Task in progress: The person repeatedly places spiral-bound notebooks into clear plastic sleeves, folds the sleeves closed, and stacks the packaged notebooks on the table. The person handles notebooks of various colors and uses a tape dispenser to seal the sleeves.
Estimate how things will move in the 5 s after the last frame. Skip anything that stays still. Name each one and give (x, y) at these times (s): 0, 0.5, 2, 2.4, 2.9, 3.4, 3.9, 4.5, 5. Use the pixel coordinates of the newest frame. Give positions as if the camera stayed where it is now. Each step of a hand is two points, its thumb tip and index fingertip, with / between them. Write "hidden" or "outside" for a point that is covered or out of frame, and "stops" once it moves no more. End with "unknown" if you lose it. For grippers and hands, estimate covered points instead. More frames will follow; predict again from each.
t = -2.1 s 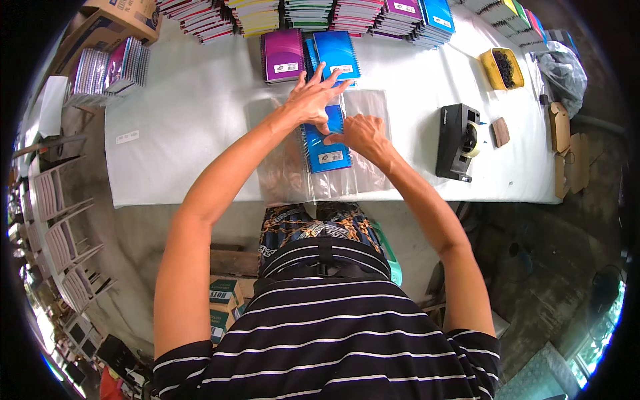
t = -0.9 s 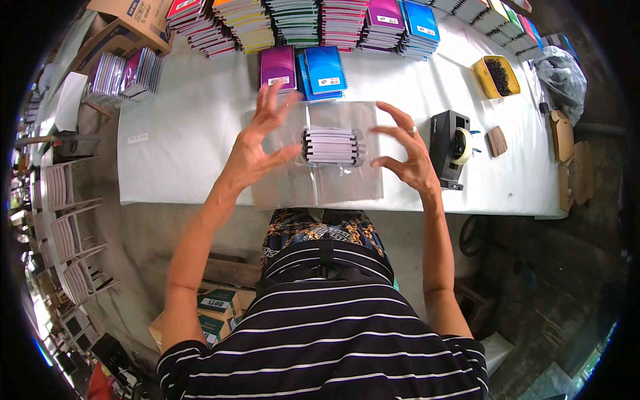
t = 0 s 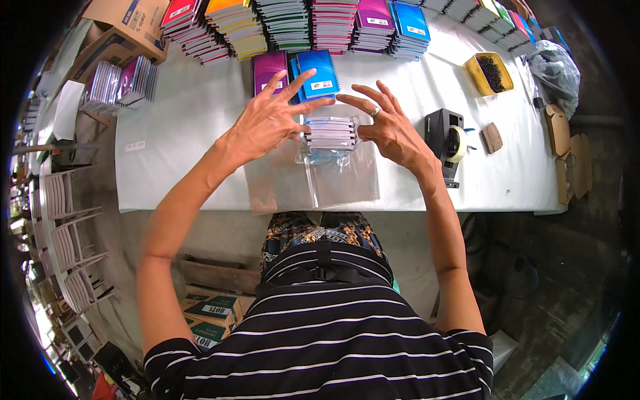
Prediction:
left hand: (294, 140)/(315, 132) (299, 158)/(304, 136) (328, 155)/(331, 140) (319, 154)/(325, 137) (323, 133)/(323, 106) (318, 132)/(327, 124) (307, 153)/(331, 124) (304, 151)/(330, 126) (311, 151)/(333, 126)
right hand: (368, 132)/(357, 137) (348, 161)/(349, 134) (331, 153)/(335, 140) (332, 152)/(337, 140) (335, 137)/(342, 131) (341, 133)/(332, 124) (438, 152)/(438, 147) (447, 197)/(446, 198) (342, 146)/(342, 156)

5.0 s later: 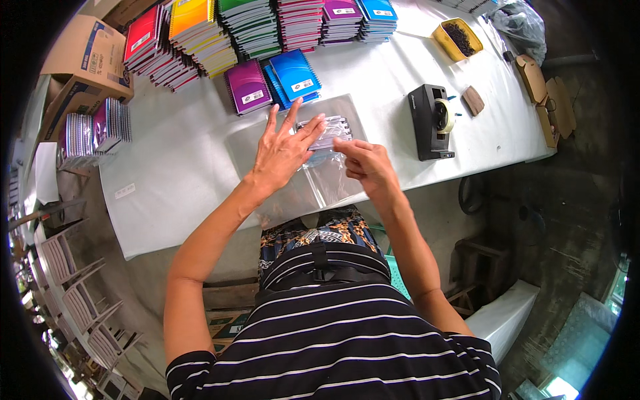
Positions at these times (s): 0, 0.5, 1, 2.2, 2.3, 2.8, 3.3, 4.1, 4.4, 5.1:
left hand: (307, 154)/(324, 124) (325, 146)/(329, 113) (336, 154)/(335, 96) (306, 168)/(293, 131) (316, 164)/(295, 121) (332, 159)/(298, 114) (312, 163)/(305, 134) (316, 160)/(316, 132) (315, 167)/(311, 141) (315, 165)/(298, 135)
right hand: (339, 142)/(340, 152) (325, 150)/(328, 160) (324, 163)/(301, 155) (348, 165)/(355, 131) (341, 164)/(357, 121) (341, 157)/(349, 116) (349, 164)/(351, 133) (349, 171)/(346, 128) (341, 169)/(326, 130) (319, 167)/(324, 147)

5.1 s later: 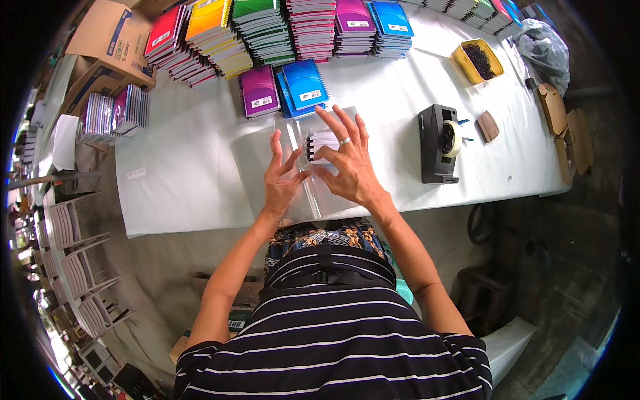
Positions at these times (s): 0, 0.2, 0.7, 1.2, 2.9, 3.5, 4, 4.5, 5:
stack of spiral notebooks in a clear plastic sleeve: (330, 147) (327, 149) (332, 146) (333, 144) (332, 142) (332, 142) (331, 149) (349, 153) (350, 152)
left hand: (313, 175)/(298, 144) (313, 169)/(315, 145) (312, 171)/(318, 147) (318, 167)/(327, 144) (324, 154)/(327, 142) (325, 146)/(331, 136) (317, 170)/(340, 139) (313, 163)/(337, 143) (312, 165)/(337, 144)
right hand: (312, 177)/(319, 159) (338, 163)/(340, 160) (358, 151)/(342, 139) (339, 168)/(337, 149) (337, 152)/(342, 145) (340, 145)/(338, 131) (361, 153)/(337, 144) (450, 169)/(446, 173) (452, 197)/(456, 198)

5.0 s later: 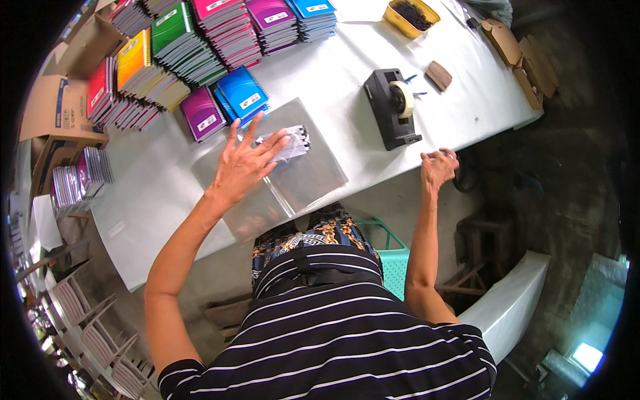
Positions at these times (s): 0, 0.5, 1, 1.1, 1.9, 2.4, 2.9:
stack of spiral notebooks in a clear plastic sleeve: (285, 145) (269, 148) (272, 170) (263, 175) (74, 178) (74, 173) (77, 171)
left hand: (271, 167)/(287, 139) (278, 167)/(291, 138) (303, 177)/(312, 155) (298, 182)/(304, 157) (214, 303)/(206, 305) (169, 280)/(163, 279) (186, 197)/(172, 178)
right hand: (422, 156)/(426, 156) (296, 157)/(299, 168) (320, 152)/(308, 158) (309, 160)/(305, 159) (77, 161)/(90, 149) (80, 155)/(100, 140) (300, 213)/(291, 213)

